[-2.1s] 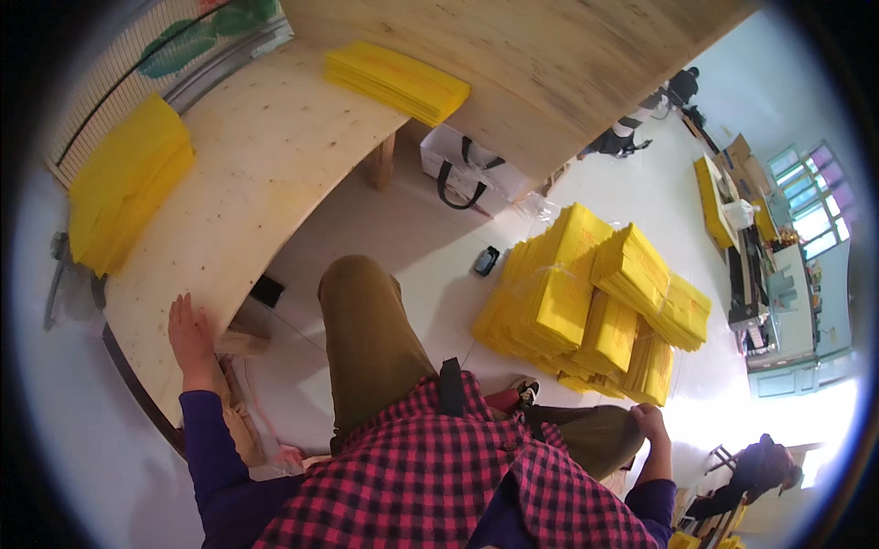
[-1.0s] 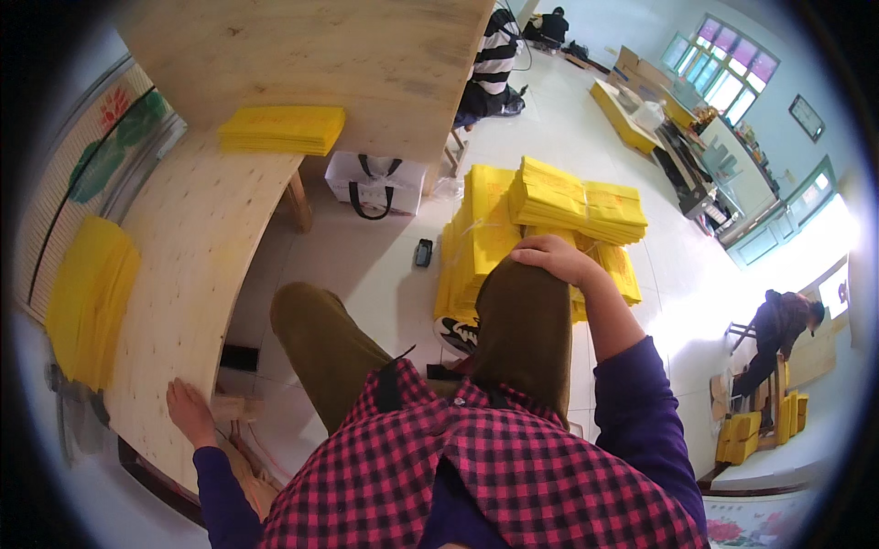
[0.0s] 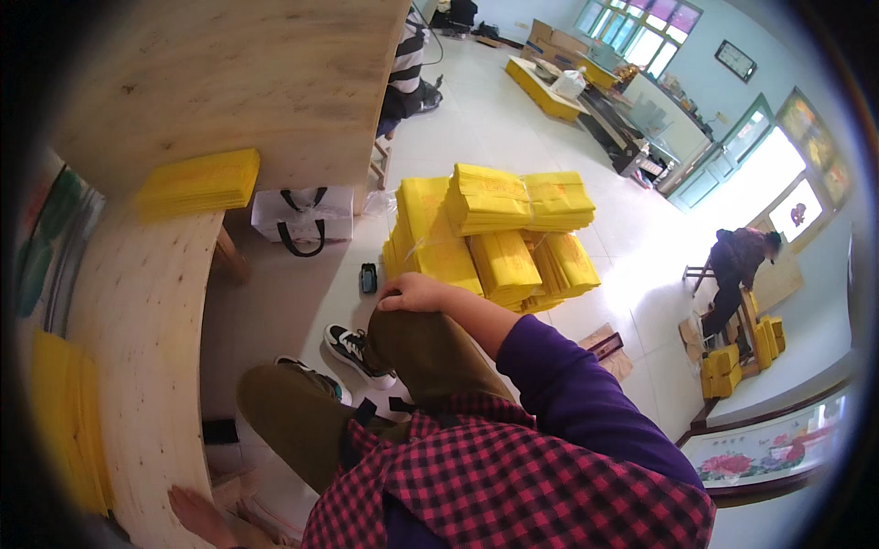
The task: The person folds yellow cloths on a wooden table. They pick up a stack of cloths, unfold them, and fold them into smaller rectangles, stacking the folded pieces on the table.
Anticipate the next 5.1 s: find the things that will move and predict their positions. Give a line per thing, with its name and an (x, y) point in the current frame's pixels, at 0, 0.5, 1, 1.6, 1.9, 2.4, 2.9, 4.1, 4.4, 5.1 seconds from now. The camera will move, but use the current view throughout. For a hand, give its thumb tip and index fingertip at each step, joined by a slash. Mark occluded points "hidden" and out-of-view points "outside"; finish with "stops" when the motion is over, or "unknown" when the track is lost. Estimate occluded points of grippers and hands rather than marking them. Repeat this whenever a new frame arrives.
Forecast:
left hand: (186, 491)/(172, 486) (190, 498)/(174, 492) (200, 511)/(184, 506) (191, 501)/(175, 494) (188, 498)/(172, 492) (187, 500)/(172, 495) (195, 511)/(175, 505) (237, 426)/(238, 416) (266, 432)/(257, 418) (233, 449)/(244, 440)
right hand: (380, 308)/(382, 300) (346, 313)/(352, 309) (265, 349)/(274, 339) (269, 340)/(280, 331) (278, 344)/(287, 329) (278, 343)/(287, 325) (284, 337)/(284, 320) (366, 432)/(363, 423) (377, 430)/(375, 423) (375, 438)/(376, 433)

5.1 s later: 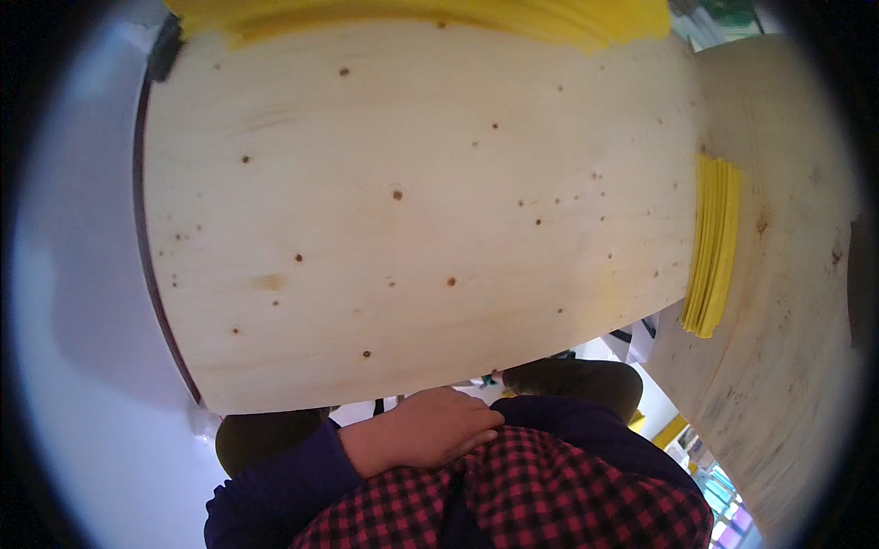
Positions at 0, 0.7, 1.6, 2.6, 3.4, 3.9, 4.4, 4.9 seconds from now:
stack of folded yellow cloths with red print: (714, 244) (714, 244) (714, 244) (714, 244) (714, 244) (714, 244) (698, 316) (681, 334)
left hand: (491, 436)/(492, 425) (474, 452)/(478, 429) (266, 456)/(256, 435) (243, 437)/(235, 411) (235, 408)/(229, 393) (236, 407)/(229, 392) (568, 399)/(562, 376) (676, 319)/(663, 300)
right hand: (430, 415)/(430, 407) (413, 402)/(414, 389) unknown

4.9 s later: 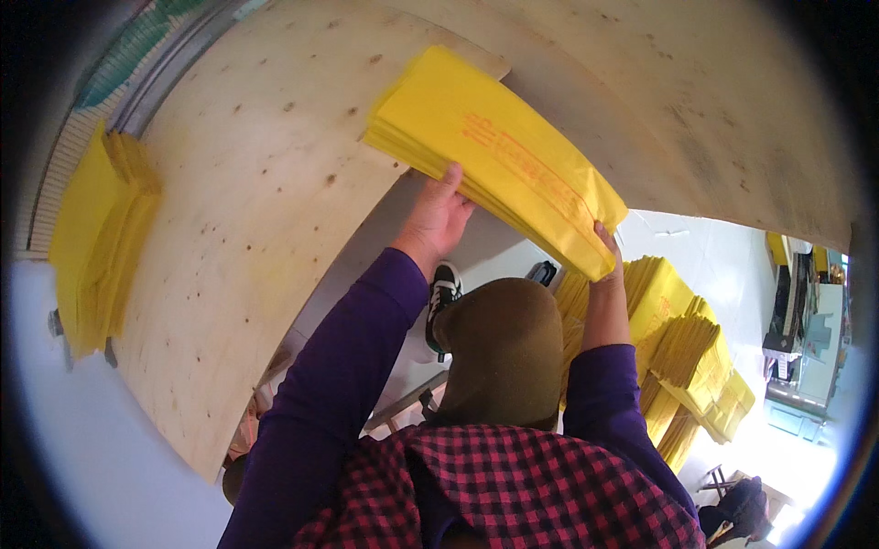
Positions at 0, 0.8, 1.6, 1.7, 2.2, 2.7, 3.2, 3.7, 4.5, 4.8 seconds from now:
stack of folded yellow cloths with red print: (501, 154) (483, 228) (430, 216) (427, 220) (420, 215) (410, 205) (393, 212) stops
left hand: (452, 157)/(464, 148) (475, 267)/(474, 243) (330, 263)/(337, 262) (340, 278)/(344, 279) (352, 280)/(354, 280) (361, 273)/(364, 278) (417, 266)/(422, 264) (366, 376)/(375, 358) (228, 487)/(225, 476) (197, 483)/(194, 471)
right hand: (598, 222)/(586, 209) (570, 286)/(561, 281) (444, 218)/(442, 216) (441, 223)/(441, 221) (428, 217)/(431, 214) (429, 208)/(425, 220) (447, 271)/(444, 278) (475, 279)/(458, 291) (268, 329)/(261, 299) (236, 359)/(229, 330)

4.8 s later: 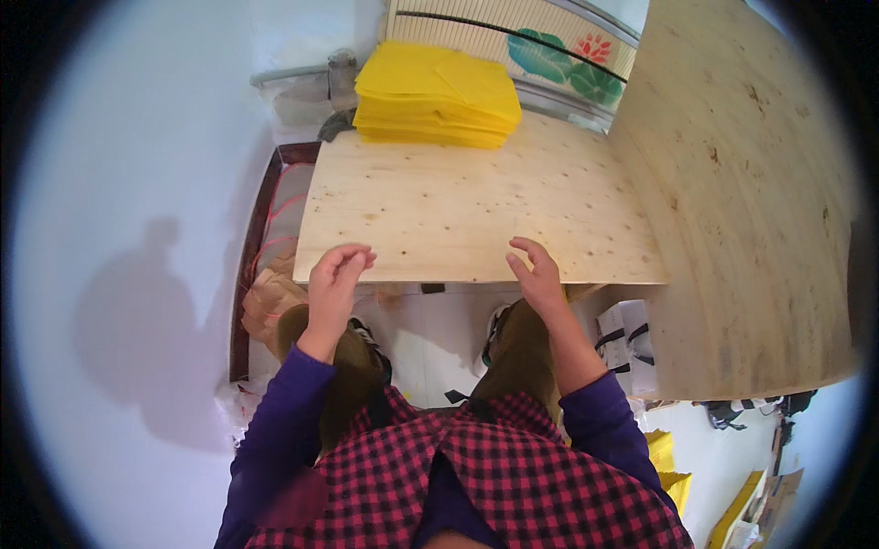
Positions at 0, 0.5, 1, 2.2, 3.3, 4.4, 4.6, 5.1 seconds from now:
batch of flat yellow cloths: (437, 85) (437, 85) (437, 85) (420, 90) (415, 86) (437, 84) (436, 89) (430, 91)
left hand: (361, 255)/(369, 249) (431, 214)/(437, 210) (428, 202)/(433, 203) (423, 201)/(431, 200) (426, 89)/(437, 99) (398, 72)/(404, 75) (389, 73)/(397, 78) (368, 71)/(368, 82)
right hand: (509, 256)/(514, 244) (479, 143)/(487, 123) (449, 118)/(459, 83) (463, 101)/(456, 82) (455, 84)/(453, 78) (512, 105)/(485, 109) (517, 102)/(494, 103) (512, 94)/(500, 99)

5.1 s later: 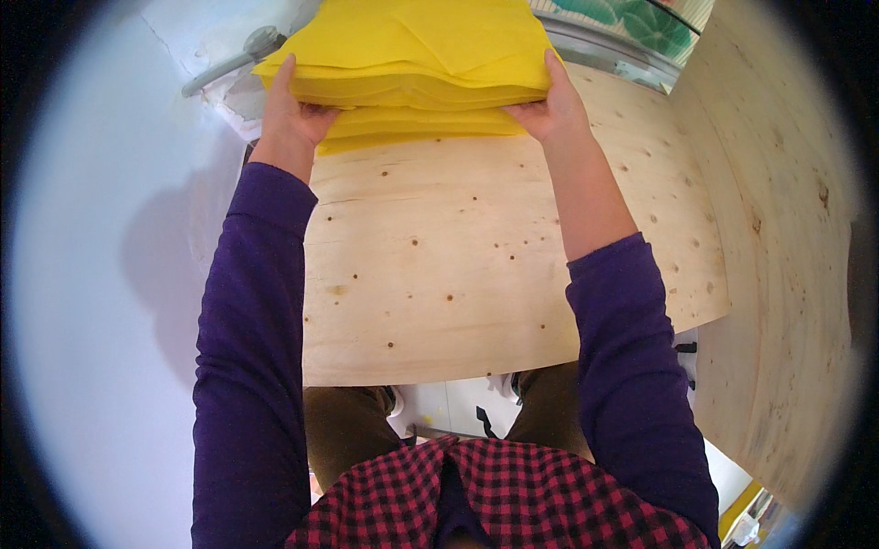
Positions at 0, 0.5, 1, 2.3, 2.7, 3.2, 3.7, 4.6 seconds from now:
batch of flat yellow cloths: (409, 55) (410, 51) (418, 30) (412, 326) (415, 322) (419, 375) stops
single yellow cloth: (453, 33) (451, 24) hidden (482, 321) (476, 319) (484, 345) (480, 319) (416, 331)
left hand: (293, 55)/(308, 64) (296, 59)/(296, 59) (288, 33)/(285, 33) (316, 378)/(309, 347) (302, 393)/(289, 369) (446, 417)/(445, 396) (491, 381)/(494, 346) (330, 296)/(346, 275)
right hand: (546, 50)/(525, 56) (533, 52)/(526, 51) (562, 33)/(553, 26) (551, 350)/(547, 315) (553, 346)/(552, 322) (543, 311)/(555, 293) (543, 303)/(552, 296) (505, 284)/(495, 269)

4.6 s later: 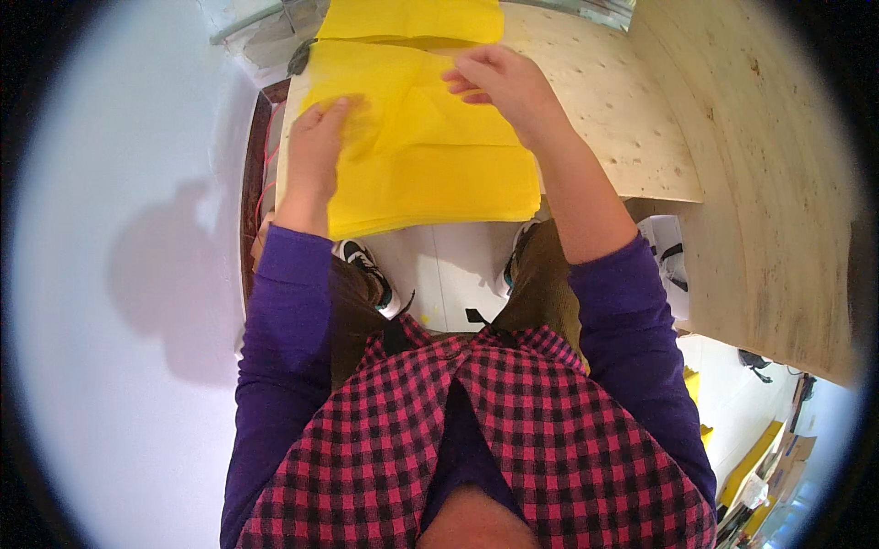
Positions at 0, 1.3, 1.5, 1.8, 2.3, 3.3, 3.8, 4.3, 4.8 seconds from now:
batch of flat yellow cloths: (419, 181) (419, 181) (419, 181) (419, 181) (419, 181) (402, 162) (400, 152) (395, 158) (373, 166)
single yellow cloth: (405, 103) (405, 112) (408, 110) (410, 104) (409, 138) (406, 141) stops
left hand: (345, 102)/(356, 98) (335, 135)/(332, 103) (354, 136)/(352, 83) (345, 136)/(352, 95) (322, 207)/(332, 186) (289, 182)/(289, 164) (292, 164)/(308, 161) (290, 180)/(295, 179) (291, 178)/(294, 183)
right hand: (461, 64)/(457, 71) (478, 104)/(481, 98) (488, 95)/(488, 90) (500, 101)/(500, 92) (506, 198)/(504, 186) (539, 161)/(544, 152) (525, 104)/(503, 116) (534, 116)/(526, 115) (375, 212)/(366, 184)

